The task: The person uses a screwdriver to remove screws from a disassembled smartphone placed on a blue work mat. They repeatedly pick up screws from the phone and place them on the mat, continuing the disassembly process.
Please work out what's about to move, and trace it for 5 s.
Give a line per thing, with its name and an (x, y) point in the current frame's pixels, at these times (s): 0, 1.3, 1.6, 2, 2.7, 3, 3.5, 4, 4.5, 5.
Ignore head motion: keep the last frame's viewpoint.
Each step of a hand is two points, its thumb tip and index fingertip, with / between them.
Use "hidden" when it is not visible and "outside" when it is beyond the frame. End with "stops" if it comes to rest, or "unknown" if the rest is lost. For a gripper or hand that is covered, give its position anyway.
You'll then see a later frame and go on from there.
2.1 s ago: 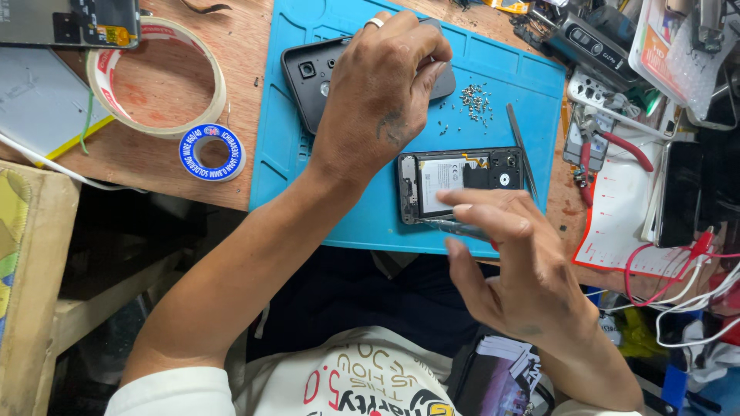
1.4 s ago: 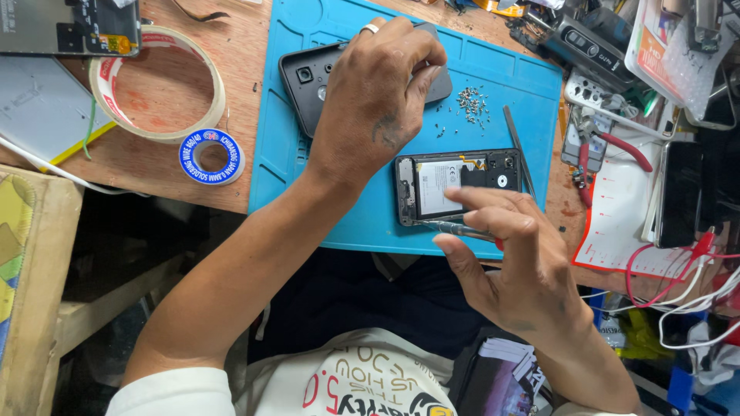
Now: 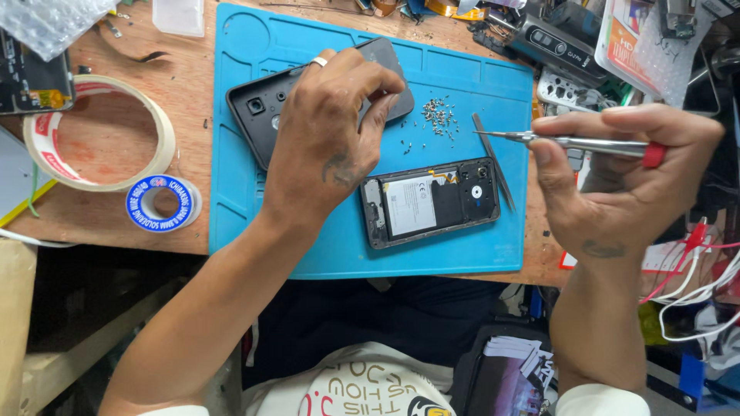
silver screwdriver with red cap: (578, 143) (511, 136) (508, 144) (521, 128) (497, 124) (508, 126) (512, 127) (512, 131) (514, 151) (455, 242)
left hand: (388, 100)/(392, 92) (420, 133)/(416, 124) (425, 143)/(418, 136) (402, 122)/(412, 115) (404, 123)/(412, 110) (415, 133)/(419, 116) (424, 135)/(415, 132) (425, 133)/(414, 130) (395, 100)/(396, 88) (392, 81)/(392, 76)
right hand: (542, 143)/(617, 124) (485, 140)/(536, 115) (485, 147)/(539, 120) (495, 133)/(550, 111) (473, 129)/(524, 107) (490, 129)/(542, 107) (495, 129)/(547, 110) (495, 132)/(549, 115) (498, 153)/(555, 132) (437, 245)/(471, 222)

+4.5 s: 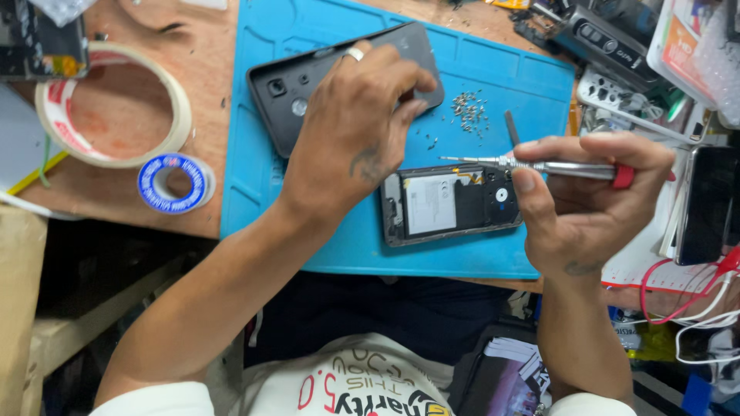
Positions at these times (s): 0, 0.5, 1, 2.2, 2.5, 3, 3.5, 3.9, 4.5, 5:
silver screwdriver with red cap: (546, 168) (474, 261) (434, 268) (437, 257) (438, 259) (433, 270) (431, 276) (436, 276) (440, 277) (588, 147)
left hand: (423, 102)/(427, 90) (423, 81)/(424, 76) (426, 78)/(420, 79) (420, 71)/(419, 72) (424, 73)/(420, 71) (419, 71)/(420, 70) (424, 73)/(422, 72) (425, 75)/(422, 73) (412, 60)/(416, 49) (368, 4)/outside
right hand: (528, 168)/(594, 152) (453, 260)/(496, 244) (417, 268)/(436, 244) (428, 270)/(452, 254) (423, 264)/(455, 251) (421, 276)/(443, 265) (411, 273)/(432, 258) (418, 269)/(436, 261) (413, 273)/(439, 262) (548, 147)/(641, 136)

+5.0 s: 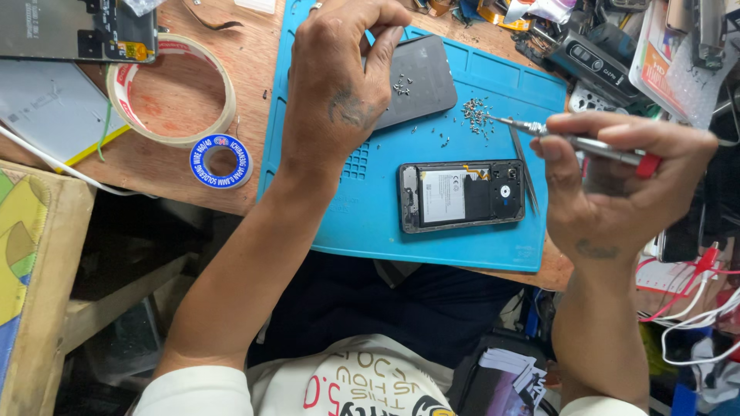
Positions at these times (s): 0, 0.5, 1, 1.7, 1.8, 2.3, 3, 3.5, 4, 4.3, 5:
silver screwdriver with red cap: (580, 142) (571, 105) (567, 115) (576, 115) (577, 113) (555, 111) (579, 117) (564, 131) (578, 142) stops
left hand: (402, 23)/(407, 17) (405, 34)/(410, 25) (418, 58)/(423, 50) (456, 122)/(457, 109) (467, 142)/(465, 127) (473, 169)/(467, 158) (471, 163)/(469, 145) (482, 153)/(468, 149) (487, 161)/(474, 158) (487, 155)/(477, 152) (490, 157)/(483, 152)
right hand: (547, 143)/(623, 131) (554, 102)/(601, 101) (551, 109)/(596, 99) (560, 114)/(606, 103) (560, 113)/(607, 99) (541, 114)/(582, 94) (566, 118)/(611, 99) (556, 133)/(598, 108) (568, 138)/(622, 116) (564, 139)/(617, 122) (565, 141)/(619, 128)

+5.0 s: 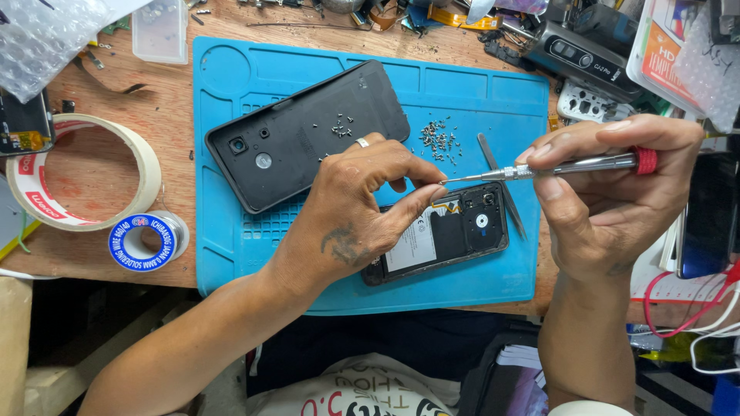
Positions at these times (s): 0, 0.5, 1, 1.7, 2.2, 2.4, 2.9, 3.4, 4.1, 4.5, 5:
silver screwdriver with red cap: (561, 168) (561, 173) (555, 176) (537, 152) (532, 154) (532, 157) (542, 171) (554, 168) (560, 166) (581, 194) (551, 206)
left hand: (448, 198)/(442, 189) (441, 196)/(429, 196) (440, 196)/(429, 198) (417, 180)/(407, 176) (414, 176)/(408, 169) (416, 183)/(409, 171) (436, 195)/(423, 189) (442, 191)/(432, 186) (446, 185)/(436, 180) (435, 186)/(440, 163) (443, 220)/(430, 204)
right hand: (548, 162)/(613, 146) (553, 169)/(622, 148) (545, 170)/(610, 150) (516, 148)/(566, 126) (514, 153)/(562, 127) (518, 156)/(567, 130) (530, 164)/(585, 141) (540, 164)/(601, 139) (543, 174)/(608, 142) (557, 184)/(629, 170) (523, 194)/(577, 182)

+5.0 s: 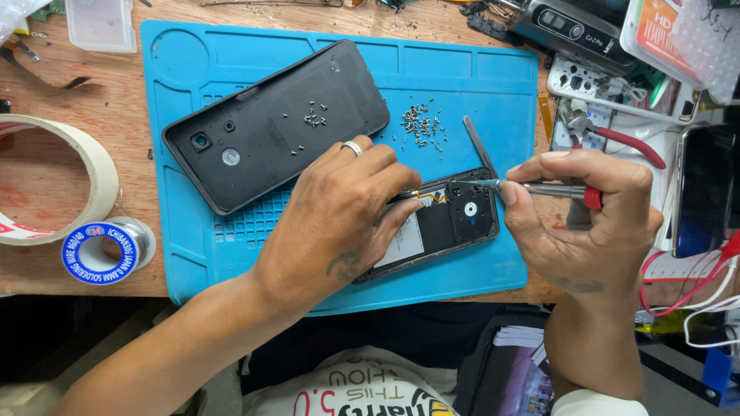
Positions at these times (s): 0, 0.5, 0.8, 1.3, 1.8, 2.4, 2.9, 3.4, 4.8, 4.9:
silver screwdriver with red cap: (535, 190) (534, 189) (551, 199) (535, 193) (538, 192) (538, 196) (513, 196) (505, 189) (528, 191) (519, 194)
left hand: (422, 209)/(408, 192) (422, 210)/(407, 195) (422, 210)/(407, 193) (418, 200)/(410, 193) (417, 198)/(411, 190) (414, 198)/(409, 190) (403, 203)/(399, 198) (393, 199)/(396, 196) (349, 121)/(350, 121) (332, 102)/(334, 104)
right hand: (506, 178)/(562, 163) (505, 182)/(567, 158) (532, 195)/(597, 189) (529, 197)/(578, 193) (530, 193)/(577, 190) (530, 195)/(583, 193) (483, 196)/(524, 163) (481, 183)/(512, 166) (487, 186)/(536, 166) (487, 199)/(537, 177)

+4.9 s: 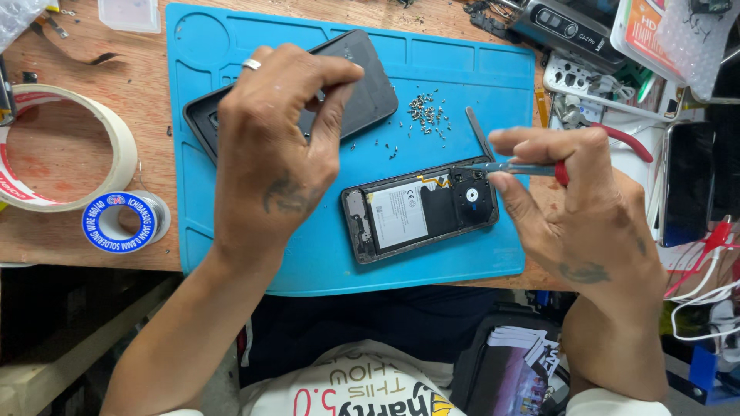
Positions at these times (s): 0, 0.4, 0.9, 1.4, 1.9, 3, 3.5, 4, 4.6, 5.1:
silver screwdriver with red cap: (523, 169) (516, 169) (503, 175) (390, 180) (503, 138) (515, 144) (512, 145) (530, 148) (564, 168) (553, 166)
left hand: (353, 82)/(354, 83) (321, 74)/(332, 61) (320, 59)/(324, 57) (296, 60)/(294, 42) (360, 149)/(360, 123) (411, 175)/(392, 163) (412, 172)/(388, 164) (402, 166)/(385, 157) (409, 169)/(397, 161) (405, 165)/(394, 159)
right hand: (494, 175)/(539, 153) (486, 173)/(538, 155) (474, 174)/(530, 161) (379, 184)/(416, 176) (484, 138)/(542, 120) (509, 144)/(556, 128) (509, 147)/(549, 131) (539, 142)/(579, 129) (541, 159)/(594, 144) (528, 163)/(570, 138)

